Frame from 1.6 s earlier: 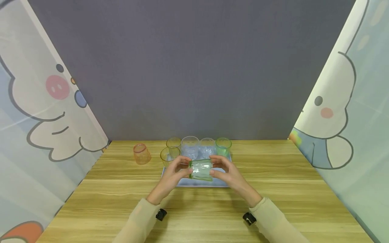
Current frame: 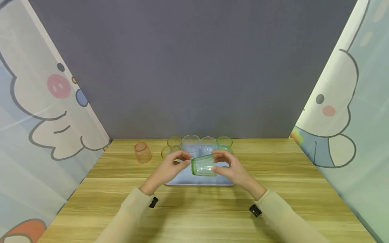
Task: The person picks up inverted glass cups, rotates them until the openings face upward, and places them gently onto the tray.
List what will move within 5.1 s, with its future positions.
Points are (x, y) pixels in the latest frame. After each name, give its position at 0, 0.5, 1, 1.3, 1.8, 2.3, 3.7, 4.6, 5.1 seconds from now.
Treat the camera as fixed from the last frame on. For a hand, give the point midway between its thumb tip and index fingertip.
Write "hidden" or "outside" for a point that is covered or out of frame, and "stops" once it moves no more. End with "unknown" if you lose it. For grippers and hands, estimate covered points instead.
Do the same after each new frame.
green glass cup: (204, 166) (208, 166) (214, 165) (216, 165) (219, 163) (220, 161) (224, 159) stops
left hand: (190, 161) (184, 157) (175, 152) (171, 148) (167, 144) (162, 142) (148, 140) (144, 145) (143, 145)
right hand: (212, 163) (214, 164) (217, 164) (218, 163) (219, 161) (220, 161) (220, 157) stops

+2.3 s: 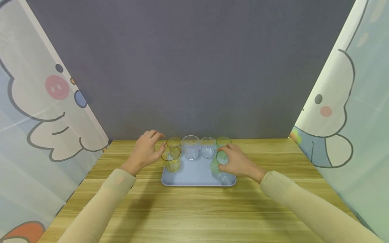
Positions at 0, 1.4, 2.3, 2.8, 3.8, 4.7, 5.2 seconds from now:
left hand: (162, 142) (147, 141) (143, 146) (142, 146) (142, 147) (139, 149) (140, 152)

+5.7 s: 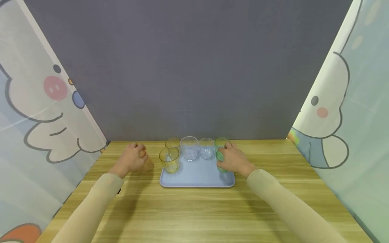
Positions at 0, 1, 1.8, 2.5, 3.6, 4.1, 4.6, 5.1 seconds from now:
pink glass cup: (145, 161) (147, 158) (150, 146) (158, 143) (169, 145) (182, 153) (186, 155) (193, 159)
left hand: (142, 153) (142, 153) (143, 143) (151, 139) (158, 142) (171, 148) (175, 150) (183, 155)
right hand: (220, 159) (219, 156) (216, 154) (212, 151) (209, 151) (207, 153) (206, 154) (204, 155)

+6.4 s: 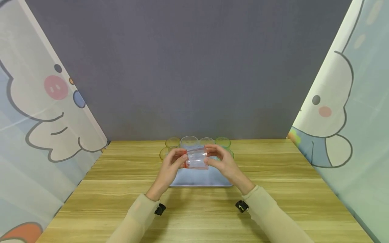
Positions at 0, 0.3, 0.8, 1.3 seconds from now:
pink glass cup: (196, 159) (197, 157) (200, 153) (201, 152)

